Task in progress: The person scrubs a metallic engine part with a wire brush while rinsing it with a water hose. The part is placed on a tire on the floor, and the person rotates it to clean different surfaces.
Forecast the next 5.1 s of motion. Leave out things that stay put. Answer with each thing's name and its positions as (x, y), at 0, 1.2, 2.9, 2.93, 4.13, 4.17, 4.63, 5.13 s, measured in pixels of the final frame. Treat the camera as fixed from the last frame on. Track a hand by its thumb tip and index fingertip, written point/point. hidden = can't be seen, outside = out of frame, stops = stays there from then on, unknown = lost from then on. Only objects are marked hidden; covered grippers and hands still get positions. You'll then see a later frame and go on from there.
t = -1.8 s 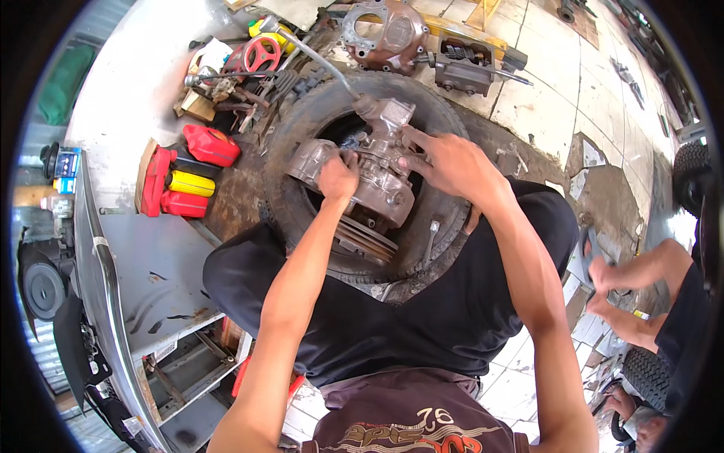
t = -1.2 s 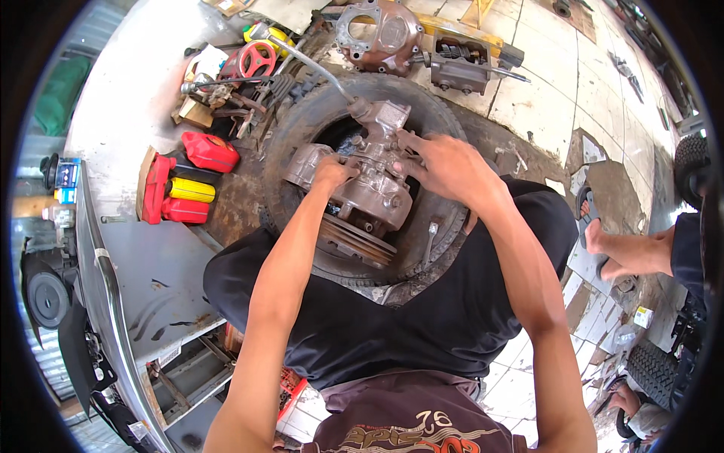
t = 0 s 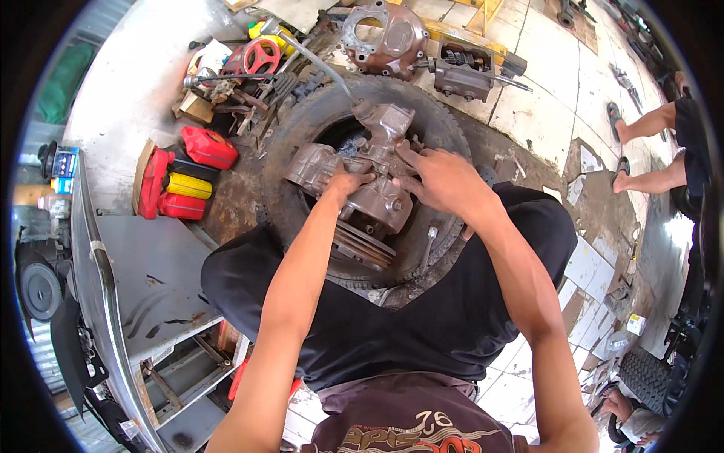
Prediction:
small brownish scrubbing rag: (358, 168) (351, 169) (354, 167) (366, 162) (359, 165) (357, 166) (353, 173) (341, 195)
left hand: (371, 174)/(335, 159) (374, 173)/(358, 156) (376, 173)/(367, 150) (375, 173)/(366, 150) (377, 171)/(366, 153) (382, 175)/(373, 155) (370, 167)/(357, 154) (346, 191)/(350, 217)
right hand: (400, 182)/(404, 148) (422, 171)/(429, 136) (431, 164)/(441, 134) (431, 164)/(441, 133) (427, 159)/(437, 129) (428, 160)/(438, 130) (432, 163)/(440, 139) (370, 229)/(364, 207)

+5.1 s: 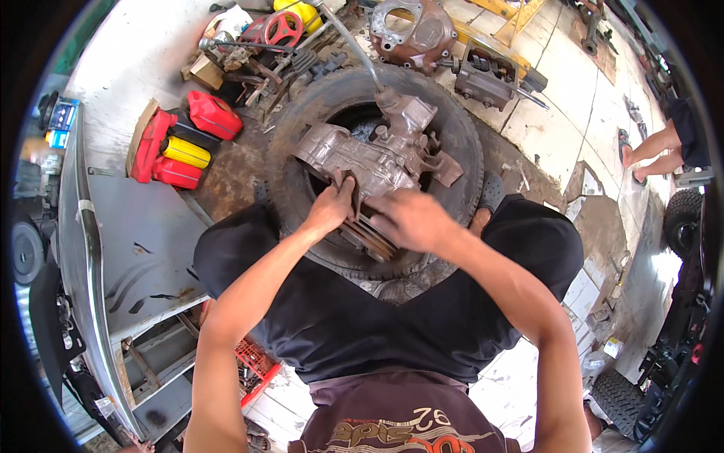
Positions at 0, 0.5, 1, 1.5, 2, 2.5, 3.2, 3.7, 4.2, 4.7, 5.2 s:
small brownish scrubbing rag: (346, 181) hidden hidden hidden hidden hidden hidden hidden hidden (416, 145) (405, 150)
left hand: (353, 178)/(352, 205) (364, 166)/(381, 187) (379, 218)/(368, 197) (369, 235)/(363, 197) (367, 256)/(357, 189) (368, 254)/(353, 188) unknown
right hand: (378, 220)/(374, 197) (372, 205)/(371, 174) (402, 181)/(396, 166) (392, 180)/(384, 163) (398, 184)/(395, 167) (396, 182)/(389, 161) (403, 183)/(394, 161) (396, 184)/(388, 162) (400, 185)/(398, 170) (410, 150)/(406, 140) (404, 154)/(401, 145)

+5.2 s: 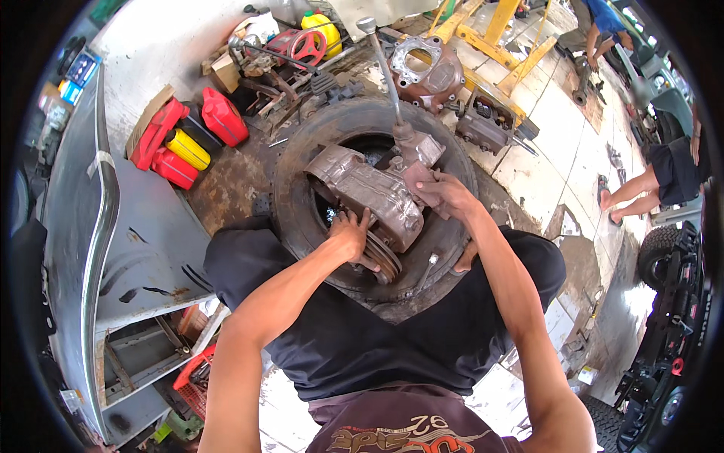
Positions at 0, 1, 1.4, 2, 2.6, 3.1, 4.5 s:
small brownish scrubbing rag: (420, 181) (453, 160) (442, 169) (412, 190) (404, 186) (406, 196) (396, 194)
right hand: (420, 185)/(415, 177) (456, 164)/(442, 152) (440, 166)/(431, 162) (407, 193)/(407, 187) (404, 192)/(401, 185) (404, 204)/(400, 193) (401, 207)/(396, 193)

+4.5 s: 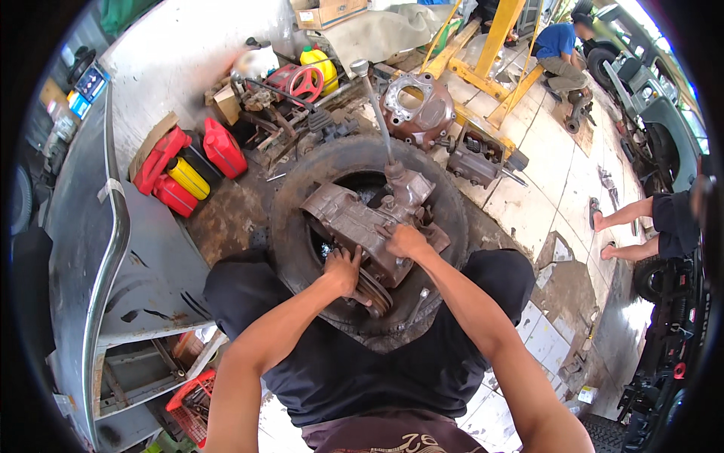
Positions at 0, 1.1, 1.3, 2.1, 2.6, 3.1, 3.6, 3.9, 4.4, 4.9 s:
right hand: (392, 244)/(388, 230) (389, 252)/(389, 230) (388, 250)/(388, 232) (395, 248)/(393, 235) (395, 254)/(396, 244) (393, 254)/(397, 246) (387, 253)/(393, 241) (396, 256)/(390, 231) (401, 263)/(399, 252) (404, 265)/(396, 233)

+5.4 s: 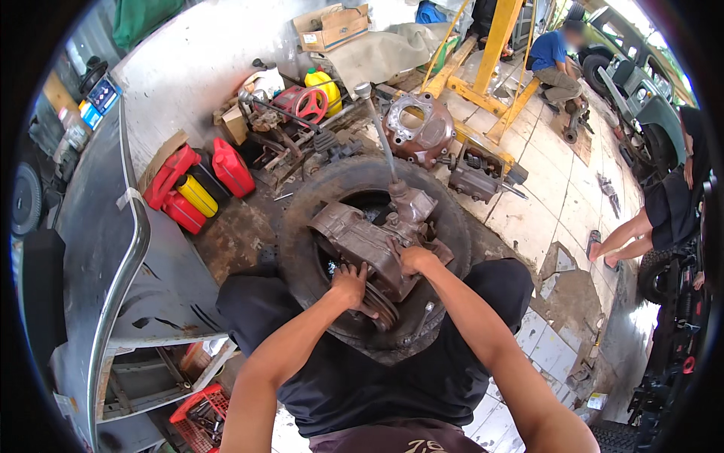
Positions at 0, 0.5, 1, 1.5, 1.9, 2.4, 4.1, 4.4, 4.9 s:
right hand: (409, 276)/(405, 263) (405, 283)/(395, 247) (407, 275)/(392, 239) (411, 272)/(392, 240) (414, 271)/(392, 242) (411, 278)/(394, 245) (387, 288)/(404, 285) (386, 283)/(407, 286) (406, 289)/(405, 295)

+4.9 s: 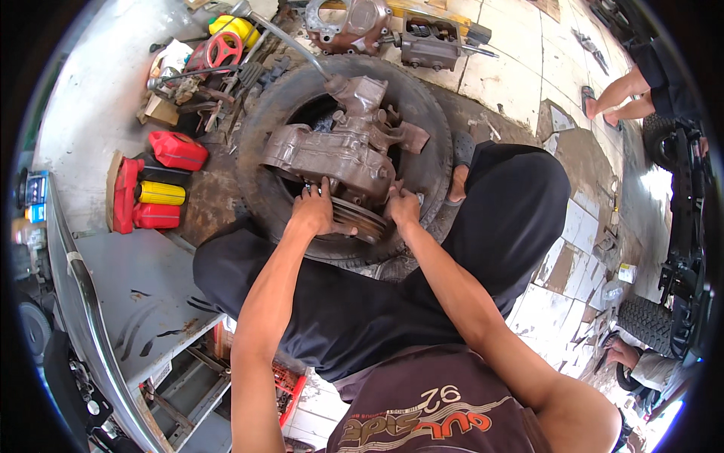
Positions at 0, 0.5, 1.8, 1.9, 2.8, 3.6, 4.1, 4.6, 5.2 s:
right hand: (390, 187)/(392, 193) (382, 192)/(392, 189) (347, 176)/(383, 185) (353, 170)/(382, 183) (348, 179)/(390, 185) (352, 177)/(383, 185) (348, 175)/(393, 180) (333, 190)/(377, 167) (343, 168)/(379, 162)

